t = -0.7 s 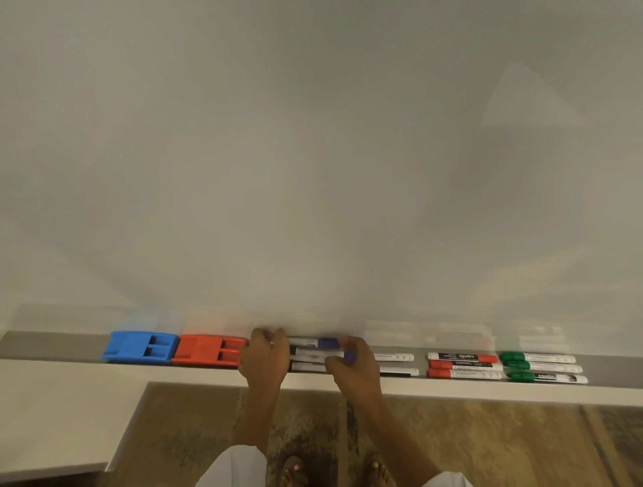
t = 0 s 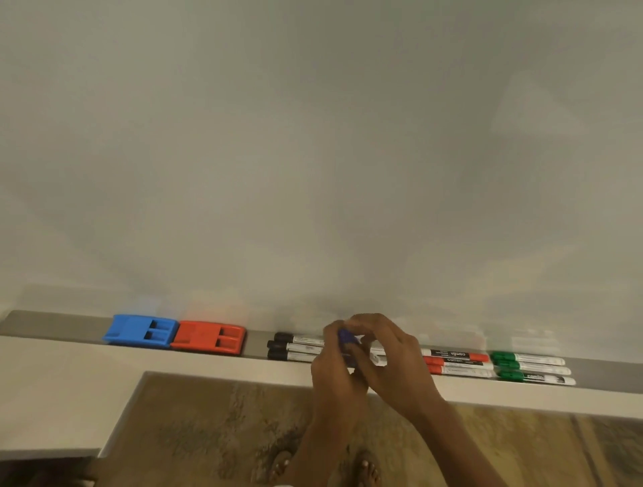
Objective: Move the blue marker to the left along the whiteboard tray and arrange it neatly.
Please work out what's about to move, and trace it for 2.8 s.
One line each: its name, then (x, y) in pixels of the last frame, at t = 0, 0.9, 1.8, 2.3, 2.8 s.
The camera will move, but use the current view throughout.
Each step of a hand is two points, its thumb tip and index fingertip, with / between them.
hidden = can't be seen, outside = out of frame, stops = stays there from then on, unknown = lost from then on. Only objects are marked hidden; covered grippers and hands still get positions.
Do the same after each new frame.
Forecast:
blue-capped whiteboard marker: (351, 340) (377, 340) (376, 343) stops
left hand: (359, 355)/(350, 328) (358, 339)/(353, 338) (364, 372)/(348, 352) (368, 369)/(346, 344) (340, 374)/(325, 359)
right hand: (347, 346)/(346, 322) (404, 358)/(415, 338) (390, 370)/(400, 341) (388, 367)/(400, 340) (395, 378)/(406, 349)

